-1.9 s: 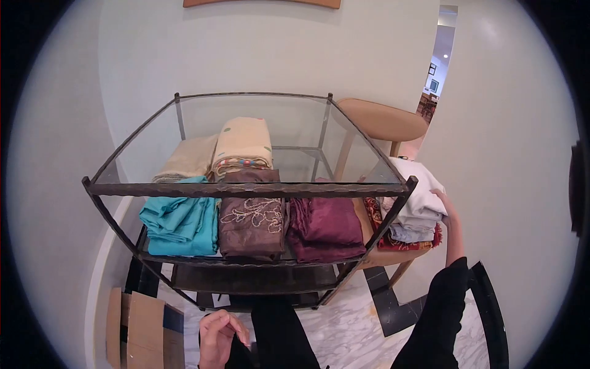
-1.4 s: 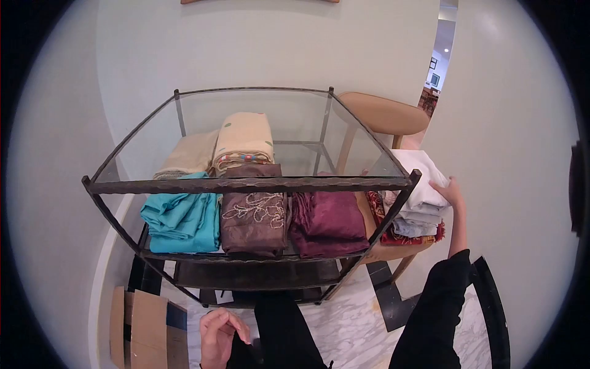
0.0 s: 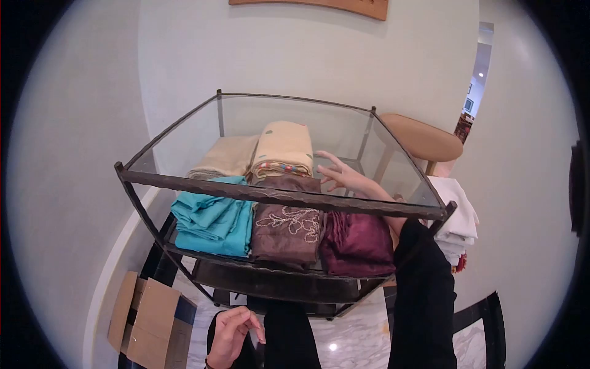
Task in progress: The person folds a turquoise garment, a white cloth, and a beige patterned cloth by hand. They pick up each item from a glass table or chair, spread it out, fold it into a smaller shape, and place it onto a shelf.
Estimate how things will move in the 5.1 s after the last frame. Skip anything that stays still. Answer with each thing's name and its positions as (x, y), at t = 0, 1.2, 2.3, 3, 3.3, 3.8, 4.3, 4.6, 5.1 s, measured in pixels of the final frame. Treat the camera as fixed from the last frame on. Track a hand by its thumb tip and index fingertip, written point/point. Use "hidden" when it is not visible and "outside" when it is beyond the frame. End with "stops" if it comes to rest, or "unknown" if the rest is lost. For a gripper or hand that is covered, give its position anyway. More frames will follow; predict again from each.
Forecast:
beige polka-dot patterned cloth: (284, 149) (294, 142) (442, 127) (366, 161) (363, 152) (368, 96) (382, 86) (394, 87) (382, 43)
left hand: (243, 311)/(255, 326) (238, 293)/(248, 305) (253, 319)/(265, 332) (238, 344)/(253, 353) (263, 311)/(272, 321) (253, 158)/(245, 125) (266, 185)/(251, 147) (268, 188)/(250, 151) (251, 178)/(250, 165)
right hand: (322, 169)/(318, 157) (324, 132)/(314, 135) (470, 119)/(459, 107) (396, 146)/(393, 139) (395, 161)/(395, 139) (403, 142)/(404, 152) (413, 140)/(410, 149) (425, 151)/(422, 157) (399, 108)/(415, 110)

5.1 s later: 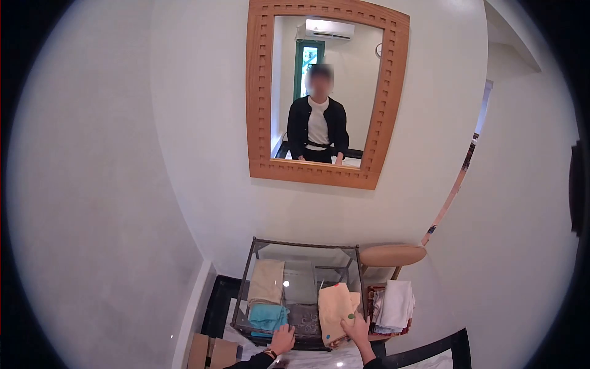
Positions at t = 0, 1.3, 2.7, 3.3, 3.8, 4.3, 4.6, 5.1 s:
beige polka-dot patterned cloth: (337, 312) (305, 317) stops
left hand: (296, 339)/(293, 329) (279, 315)/(277, 308) (295, 339)/(298, 312) stops
right hand: (341, 322)/(352, 314) (315, 334)/(324, 323) (298, 326)/(304, 330) stops

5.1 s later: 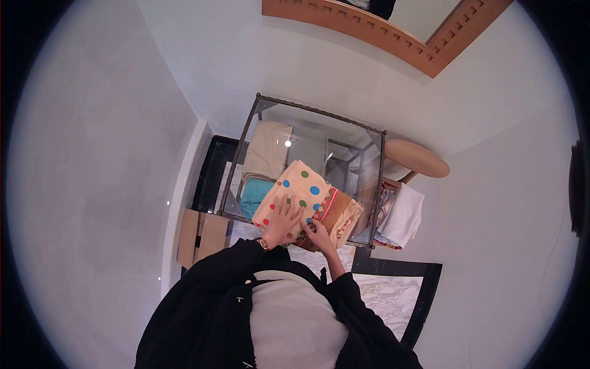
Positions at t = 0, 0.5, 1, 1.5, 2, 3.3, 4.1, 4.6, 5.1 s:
beige polka-dot patterned cloth: (306, 206) (307, 205) (303, 206) (295, 199) (286, 192) (289, 194) (291, 193) (296, 197) (305, 211)
right hand: (301, 223)/(304, 225) (318, 222)/(325, 221) (340, 228)/(348, 223) (343, 226)/(350, 219) (309, 220)/(312, 202) (335, 223)/(340, 208) (319, 229)/(323, 223) (343, 250)/(343, 244) (348, 258)/(354, 257)

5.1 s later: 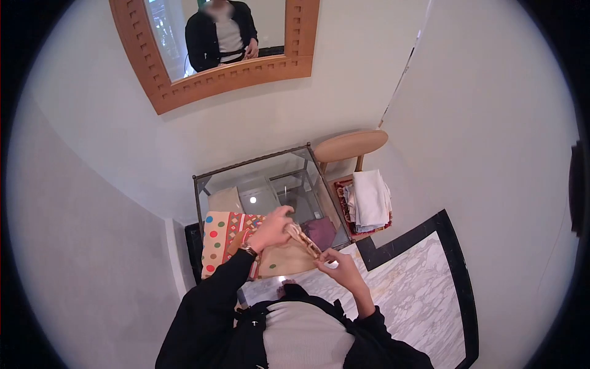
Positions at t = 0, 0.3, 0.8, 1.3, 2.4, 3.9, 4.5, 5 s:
beige polka-dot patterned cloth: (263, 247) (273, 241) (285, 240) (294, 253) (323, 271) (288, 344) (292, 347) (299, 359)
left hand: (289, 234)/(291, 227) (277, 221)/(278, 214) (273, 252)/(273, 234) (272, 248)/(268, 236) (240, 249)/(240, 243) (135, 330)/(130, 320) (81, 326)/(80, 316) (54, 315)/(54, 306)
right hand: (317, 264)/(322, 260) (333, 246)/(337, 242) (366, 215)/(364, 203) (393, 233)/(388, 221) (448, 254)/(441, 245) (512, 203)/(510, 191) (489, 171)/(486, 162) (499, 177)/(496, 169)

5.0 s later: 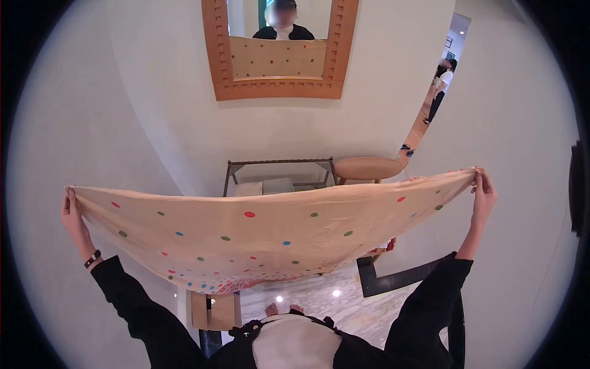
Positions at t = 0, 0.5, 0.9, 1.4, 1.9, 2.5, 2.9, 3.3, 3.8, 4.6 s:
beige polka-dot patterned cloth: (272, 235) (266, 274) (266, 332) (265, 304) (275, 298) (300, 266) (316, 257) (326, 235) (341, 236) (348, 244)
left hand: (70, 191)/(73, 189) (44, 261)/(43, 252) (57, 208)/(61, 208) (233, 168)/(236, 166) (269, 173)/(269, 163) (297, 334)/(287, 309) (246, 339)/(251, 323) (222, 325)/(216, 310) (203, 292)/(190, 284) (202, 322)/(195, 309)
right hand: (479, 173)/(477, 168) (516, 235)/(518, 226) (468, 160)/(463, 148) (286, 173)/(279, 160) (267, 181)/(267, 151) (311, 167)/(299, 143) (372, 137)/(365, 123) (422, 122)/(408, 123) (441, 138)/(424, 137) (436, 149)/(424, 143)

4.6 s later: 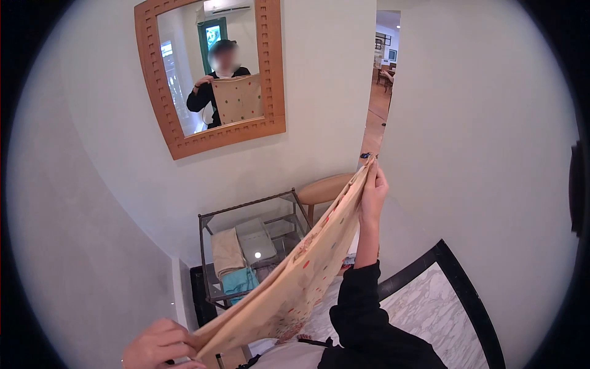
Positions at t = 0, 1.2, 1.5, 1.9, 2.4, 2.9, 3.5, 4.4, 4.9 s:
beige polka-dot patterned cloth: (300, 277) (312, 277) (293, 271) (283, 268) (309, 264) (295, 262) (278, 252) (270, 237) (244, 278)
left hand: (198, 362)/(189, 352) outside/(239, 368) (213, 339)/(223, 327) (192, 301)/(201, 279) (264, 348)/(272, 344) (280, 338)/(284, 339) (203, 288)/(209, 295) (134, 226)/(139, 209) (153, 234)/(156, 231)
right hand: (375, 163)/(363, 160) (343, 157)/(332, 163) (343, 156)/(332, 162) (348, 155)/(338, 160) (318, 157)/(311, 162) (294, 151)/(290, 160) (314, 142)/(307, 151) (347, 147)/(335, 151) (284, 266)/(276, 261)

